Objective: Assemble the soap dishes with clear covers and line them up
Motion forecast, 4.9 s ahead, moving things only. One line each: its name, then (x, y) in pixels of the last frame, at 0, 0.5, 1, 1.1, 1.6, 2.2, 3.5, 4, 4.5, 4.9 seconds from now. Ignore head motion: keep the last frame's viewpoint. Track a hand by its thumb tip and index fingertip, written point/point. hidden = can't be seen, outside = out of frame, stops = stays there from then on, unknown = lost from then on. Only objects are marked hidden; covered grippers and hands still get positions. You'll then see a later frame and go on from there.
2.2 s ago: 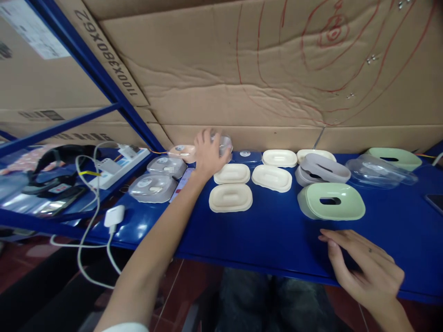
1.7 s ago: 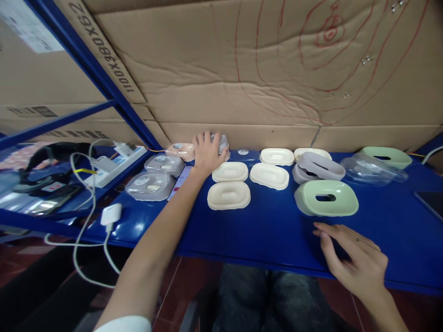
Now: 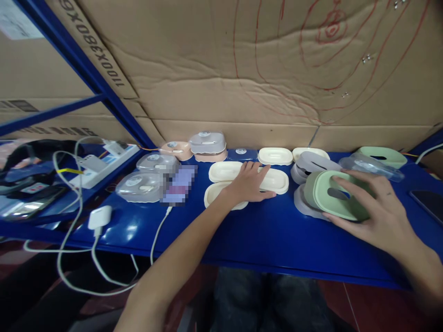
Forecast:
green slotted soap dish base: (336, 195) (299, 171) (293, 183) (295, 183) (301, 176) (292, 176) (265, 165) (268, 169) stops
cream oval soap tray: (271, 181) (268, 169) (288, 183) (289, 183) (294, 177) (287, 175) (265, 165) (268, 167) (268, 169) (269, 171)
clear cover with sticker: (370, 166) (370, 166) (370, 166) (370, 166) (370, 166) (370, 166) (370, 166) (371, 160) (371, 153) (372, 149)
left hand: (274, 195)/(270, 168) (292, 199)/(281, 144) (298, 213)/(290, 149) (299, 212)/(293, 153) (307, 213)/(287, 148) (282, 168)/(277, 159) (257, 158)/(258, 156) (258, 157)/(259, 156) (260, 158)/(262, 157) (251, 153)/(262, 160)
right hand: (327, 207)/(334, 179) (291, 190)/(293, 156) (288, 201)/(284, 170) (301, 186)/(295, 161) (302, 176)/(306, 160) (300, 173)/(302, 157) (335, 158)/(340, 149) unknown

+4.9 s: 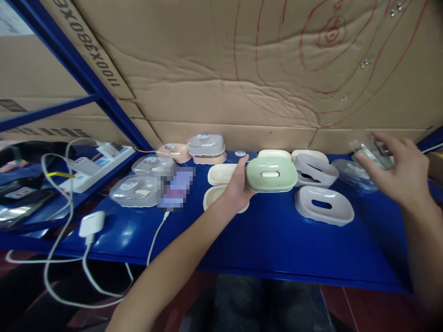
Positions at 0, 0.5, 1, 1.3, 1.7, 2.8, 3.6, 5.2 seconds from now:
green slotted soap dish base: (271, 174) (279, 182) (280, 184) (283, 185) (292, 182) (189, 160) (216, 182) (210, 174)
clear cover with sticker: (371, 151) (281, 178) (281, 180) (285, 181) (293, 179) (193, 159) (217, 178) (210, 171)
left hand: (252, 155)/(263, 163) (256, 164)/(268, 168) (267, 157)/(277, 168) (284, 168)/(282, 172) (286, 172)/(280, 165) (200, 170)/(180, 145) (212, 181)/(205, 178) (223, 190)/(221, 167)
right hand: (353, 155)/(369, 135) (277, 201)/(273, 166) (275, 203)/(270, 169) (278, 202)/(280, 163) (306, 172)/(304, 153) (321, 159)/(305, 162) (308, 171)/(298, 178) unknown

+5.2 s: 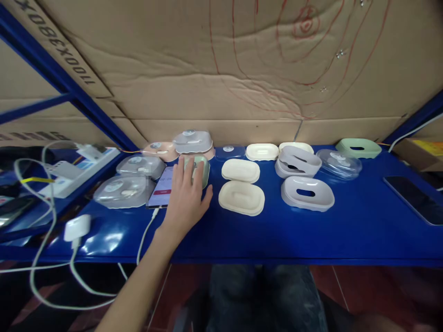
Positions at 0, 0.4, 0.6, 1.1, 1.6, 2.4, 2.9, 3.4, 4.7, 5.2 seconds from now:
cream oval soap tray: (242, 198) (242, 198) (242, 198) (242, 198) (245, 201) (248, 201) (243, 171) (263, 171) (243, 164) (250, 171)
gray slotted soap dish base: (300, 159) (300, 159) (300, 159) (293, 156) (293, 144) (291, 156) (273, 165) (263, 170) (243, 165) (250, 171)
clear cover with sticker: (339, 163) (339, 163) (339, 163) (339, 163) (339, 163) (339, 163) (339, 163) (339, 163) hidden (334, 155)
left hand: (208, 187)/(204, 163) (244, 171)/(247, 157) (249, 174)/(254, 169) (246, 190)/(250, 178) (244, 219)/(252, 193) (238, 218)/(246, 191) (254, 190)/(250, 155) (260, 179)/(253, 155) (235, 155)/(235, 155) (231, 155)/(240, 160)

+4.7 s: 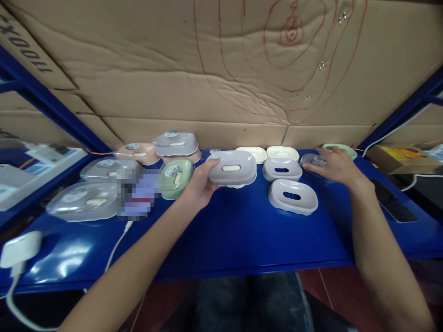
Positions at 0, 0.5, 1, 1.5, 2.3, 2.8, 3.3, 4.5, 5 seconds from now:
cream oval soap tray: (231, 168) (239, 175) (239, 177) (239, 176) hidden hidden hidden hidden hidden
gray slotted soap dish base: (231, 169) (239, 175) (239, 178) (239, 177) (254, 183) (253, 184) (257, 176) (210, 193) (194, 188)
clear cover with sticker: hidden (319, 159) (316, 159) (324, 146) (254, 179) (253, 180) (255, 172) (211, 192) (196, 187)
left hand: (223, 159)/(223, 158) (219, 159)/(228, 164) (221, 160)/(230, 166) (222, 160)/(232, 165) (238, 164)/(249, 168) (248, 168)/(249, 170) (244, 173)/(244, 159) (211, 212)/(197, 181) (201, 198)/(185, 179)

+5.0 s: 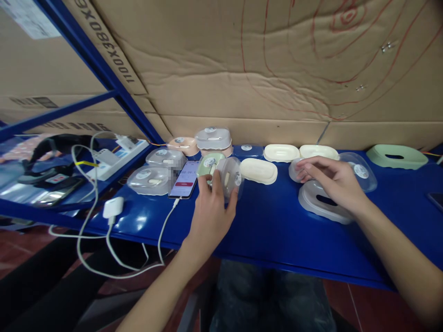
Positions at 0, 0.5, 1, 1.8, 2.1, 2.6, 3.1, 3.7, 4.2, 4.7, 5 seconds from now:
cream oval soap tray: (259, 171) (259, 171) (259, 171) (259, 171) (276, 171) stops
gray slotted soap dish base: (228, 179) (238, 180) (239, 174) stops
gray slotted soap dish base: (307, 171) (307, 171) (307, 171) (307, 171) (307, 171) (307, 171) (307, 171) (307, 171) (314, 173) (319, 177) (318, 177)
gray slotted soap dish base: (327, 202) (327, 202) (327, 202) (327, 202) (327, 202) (327, 202) (327, 202) (327, 202) (327, 202) (319, 210) (321, 203)
clear cover with sticker: (230, 178) (238, 176) (239, 169) stops
left hand: (234, 188)/(222, 170) (240, 182)/(229, 174) (241, 189)/(246, 172) (256, 189)/(250, 166) (289, 207)/(288, 177) (289, 195)/(292, 178) (291, 192)/(296, 173) (274, 184)/(283, 180) (273, 183)/(282, 180) (272, 185)/(285, 178) (274, 184)/(284, 176)
right hand: (302, 165)/(296, 168) (303, 165)/(299, 173) (304, 165)/(299, 174) (321, 162)/(319, 164) (324, 187)/(325, 182) (325, 186)/(327, 189) (326, 182)/(325, 187) (321, 175)/(318, 174) (314, 190)/(313, 180) (310, 192)/(318, 189) (312, 189)/(317, 186)

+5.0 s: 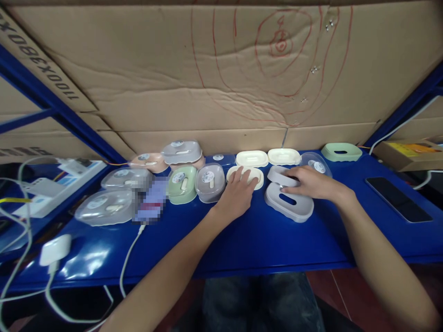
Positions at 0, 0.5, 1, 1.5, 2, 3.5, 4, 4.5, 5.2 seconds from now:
right hand: (280, 190)/(285, 186) (279, 191)/(287, 188) (278, 191)/(287, 189) (278, 192)/(286, 189) (277, 191)/(282, 186) (277, 186)/(291, 189) (277, 182)/(291, 189) (277, 179)/(291, 190) (280, 175)/(297, 186)

